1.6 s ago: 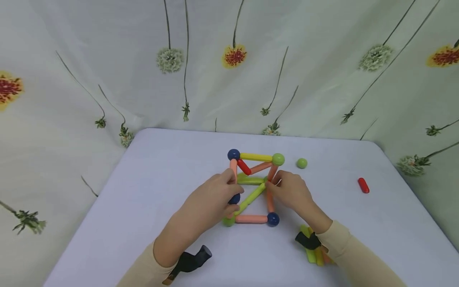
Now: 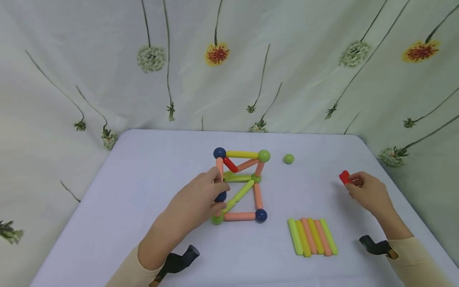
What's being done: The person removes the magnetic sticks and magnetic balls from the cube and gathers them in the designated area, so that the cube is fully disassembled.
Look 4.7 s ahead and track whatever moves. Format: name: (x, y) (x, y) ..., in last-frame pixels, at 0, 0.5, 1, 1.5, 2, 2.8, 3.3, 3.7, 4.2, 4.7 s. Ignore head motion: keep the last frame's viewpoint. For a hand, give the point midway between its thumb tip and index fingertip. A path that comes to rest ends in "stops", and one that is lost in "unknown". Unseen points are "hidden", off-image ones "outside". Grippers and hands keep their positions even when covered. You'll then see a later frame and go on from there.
short red magnetic stick: (344, 179) (354, 176) stops
short red magnetic stick: (230, 165) (230, 165) (230, 165) (230, 165) (230, 165) (232, 170) (253, 174) (313, 168) (364, 171) (357, 178)
right hand: (337, 182) (349, 178) (346, 170) (293, 155) (230, 172) (221, 171) (245, 174) (305, 168) (356, 172) (353, 178)

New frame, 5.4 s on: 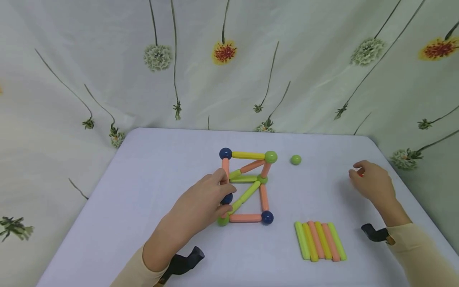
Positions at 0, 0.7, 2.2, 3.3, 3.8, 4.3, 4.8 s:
magnetic stick-and-ball cube frame: (246, 187) (246, 188) (244, 178) (225, 196) stops
dark blue magnetic ball: (227, 199) (226, 198) (226, 197) (253, 191) (255, 192) (263, 190) (280, 175)
long pink magnetic stick: (226, 169) (226, 169) (225, 174) (228, 191) stops
dark blue magnetic ball: (226, 154) (226, 154) (224, 153) (203, 195) (206, 193) stops
left hand: (224, 204) (224, 203) (223, 154) (204, 195) stops
right hand: (342, 169) (267, 185) (212, 199) (235, 191) (237, 194) (247, 193) (267, 174)

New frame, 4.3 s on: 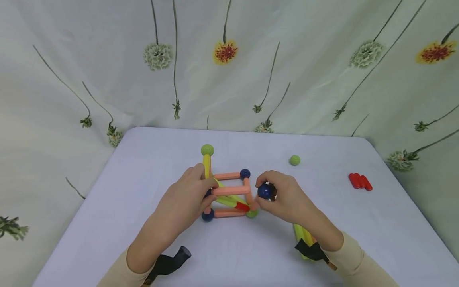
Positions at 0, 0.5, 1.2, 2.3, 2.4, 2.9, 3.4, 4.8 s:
dark blue magnetic ball: (265, 191) (282, 176) (313, 160) (304, 161) stops
long pink magnetic stick: (255, 204) (255, 204) (255, 204) (255, 204) (255, 204) (255, 204) (255, 202) (295, 208)
right hand: (248, 194) (268, 174) (301, 159) (296, 161) (296, 161) (300, 159) (248, 200) (287, 210)

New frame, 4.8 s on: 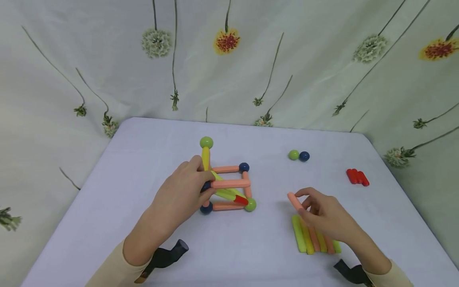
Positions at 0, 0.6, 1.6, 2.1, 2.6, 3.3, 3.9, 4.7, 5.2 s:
long pink magnetic stick: (297, 204) (340, 227) (343, 239) stops
long pink magnetic stick: (231, 184) (231, 184) (231, 184) (230, 185) (231, 191) (254, 204) (315, 205) (340, 227) (340, 228)
right hand: (286, 205) (327, 225) (295, 196) (232, 188) (222, 195) (247, 205) (308, 209) (332, 227) (333, 227)

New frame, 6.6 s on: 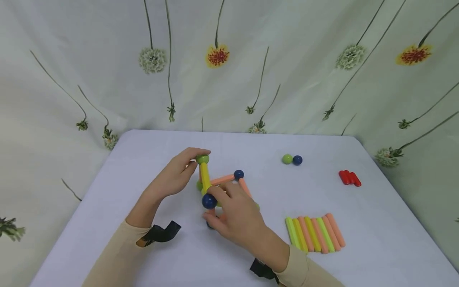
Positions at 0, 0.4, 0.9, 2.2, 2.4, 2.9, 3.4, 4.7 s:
magnetic stick-and-ball cube frame: (219, 191) (214, 190) (210, 193) (208, 196) stops
dark blue magnetic ball: (209, 201) (213, 201) (230, 191) (229, 192) (229, 193) (230, 193) (234, 193) (258, 185)
long pink magnetic stick: (211, 214) hidden hidden hidden hidden hidden (233, 205) (233, 205)
left hand: (193, 156) (189, 163) (175, 188) (183, 198) (183, 198) (186, 199) stops
right hand: (198, 204) (203, 200) (218, 193) (215, 195) (214, 195) (214, 195) (220, 196) (248, 184)

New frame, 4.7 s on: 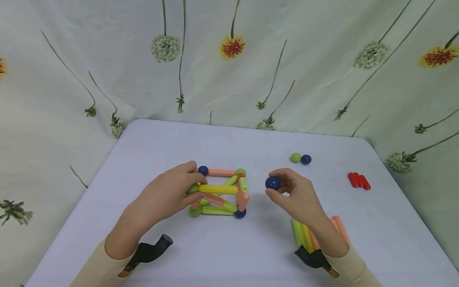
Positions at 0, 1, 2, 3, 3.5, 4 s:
dark blue magnetic ball: (273, 184) (321, 158) (315, 159) stops
long pink magnetic stick: (243, 202) (243, 202) (243, 202) (243, 202) (240, 202) (249, 214)
right hand: (259, 182) (310, 159) (307, 159) (278, 171) (235, 199) (245, 219)

